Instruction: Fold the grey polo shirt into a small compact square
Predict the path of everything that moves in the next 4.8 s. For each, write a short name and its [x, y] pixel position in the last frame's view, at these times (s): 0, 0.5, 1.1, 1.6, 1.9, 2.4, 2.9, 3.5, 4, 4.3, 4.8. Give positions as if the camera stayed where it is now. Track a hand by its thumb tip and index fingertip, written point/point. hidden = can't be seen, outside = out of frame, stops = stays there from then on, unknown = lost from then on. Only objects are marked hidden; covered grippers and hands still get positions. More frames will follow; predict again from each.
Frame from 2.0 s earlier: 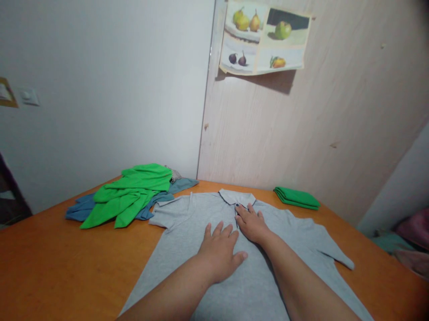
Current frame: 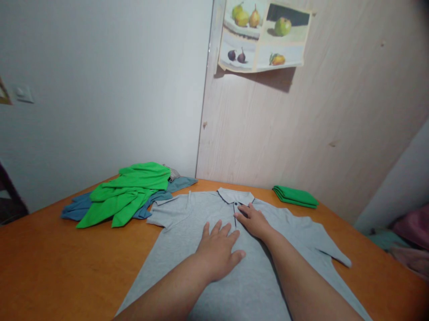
left hand: [245, 253]/[240, 234] [245, 253]/[240, 233] [246, 252]/[240, 233] [239, 242]/[231, 227] [238, 244]/[228, 226] [241, 246]/[232, 228] [242, 250]/[238, 233] [244, 251]/[238, 233] [243, 249]/[238, 233] [243, 250]/[237, 232] [242, 248]/[234, 239]
right hand: [237, 214]/[238, 208] [242, 212]/[241, 211] [241, 214]/[241, 208] [246, 211]/[247, 208] [253, 209]/[251, 208] [274, 202]/[268, 208] [268, 211]/[270, 210] [255, 206]/[257, 202] [261, 222]/[266, 215] [269, 235]/[275, 226] [274, 259]/[278, 243]

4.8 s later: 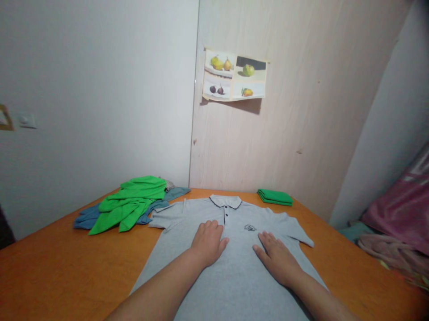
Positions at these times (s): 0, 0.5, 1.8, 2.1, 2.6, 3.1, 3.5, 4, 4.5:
grey polo shirt: [229, 260] [229, 260] [229, 260] [229, 260] [229, 260] [229, 260] [227, 264] [222, 262] [220, 262]
left hand: [228, 240]/[223, 234] [211, 262]/[201, 241] [219, 234]/[213, 233] [220, 229]/[216, 223] [221, 229]/[217, 223] [215, 224]/[211, 221] [204, 214]/[200, 215] [205, 207]/[205, 208] [207, 205]/[205, 206]
right hand: [256, 248]/[260, 236] [256, 252]/[260, 238] [261, 262]/[265, 247] [262, 264]/[265, 248] [239, 234]/[237, 227] [225, 230]/[222, 229] stops

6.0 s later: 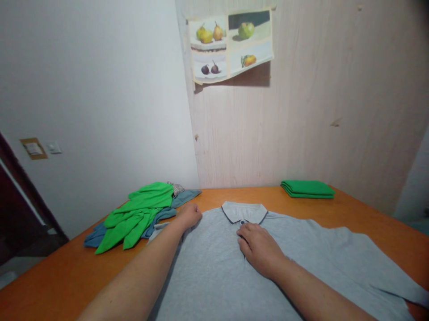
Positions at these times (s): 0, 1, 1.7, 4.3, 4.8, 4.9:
grey polo shirt: [245, 275] hidden [247, 267] [248, 266] [250, 269] [250, 270]

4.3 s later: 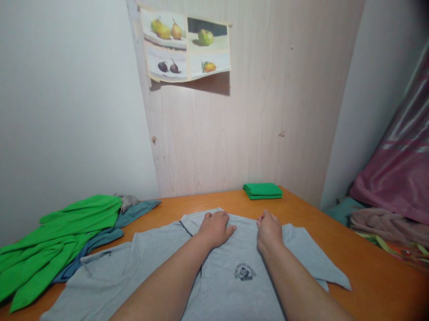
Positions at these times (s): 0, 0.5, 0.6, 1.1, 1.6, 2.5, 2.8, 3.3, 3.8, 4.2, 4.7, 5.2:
grey polo shirt: [209, 284] [210, 288] [210, 289] [210, 287] [211, 287] [209, 296] [205, 312] [202, 318] stops
left hand: [235, 227]/[231, 221] [233, 224]/[230, 221] [228, 219]/[227, 218] [233, 230]/[234, 227] [234, 231]/[235, 225] [219, 219]/[221, 211] [191, 234]/[193, 226] [187, 275]/[183, 252] [188, 274]/[183, 251] [177, 266]/[172, 250] [169, 264]/[165, 249] [189, 293]/[190, 262]

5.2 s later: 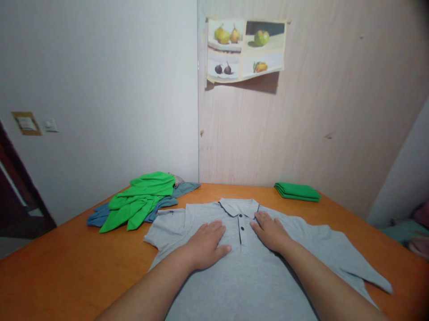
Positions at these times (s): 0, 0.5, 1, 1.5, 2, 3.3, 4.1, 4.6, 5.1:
grey polo shirt: [242, 266] [242, 266] [242, 266] [242, 266] [243, 261] [244, 251] [245, 250] [244, 258] [244, 258]
left hand: [232, 249]/[229, 230] [225, 239]/[217, 223] stops
right hand: [253, 223]/[256, 215] [253, 222]/[256, 214] [252, 224]/[253, 216] [262, 217]/[259, 216] [240, 199]/[238, 197] [227, 198]/[226, 196] [222, 212]/[224, 203] [238, 213]/[241, 206] [247, 235]/[252, 223]

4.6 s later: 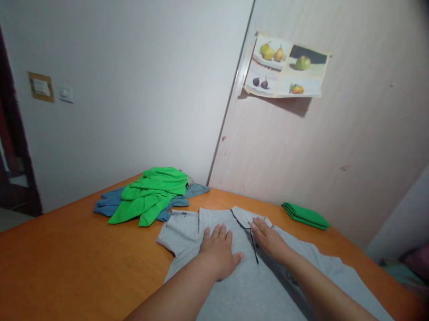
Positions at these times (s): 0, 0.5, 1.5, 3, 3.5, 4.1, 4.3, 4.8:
grey polo shirt: [260, 278] [260, 278] [254, 284] [255, 288] [257, 287] [253, 286] [251, 282] [251, 282]
left hand: [244, 253]/[231, 232] [242, 251]/[229, 232] [199, 212]/[198, 212] [183, 212]/[186, 200] [225, 225]/[221, 211] [204, 252]/[208, 246] [199, 256]/[203, 247] [223, 260]/[221, 243]
right hand: [251, 227]/[252, 220] [260, 253]/[262, 241] stops

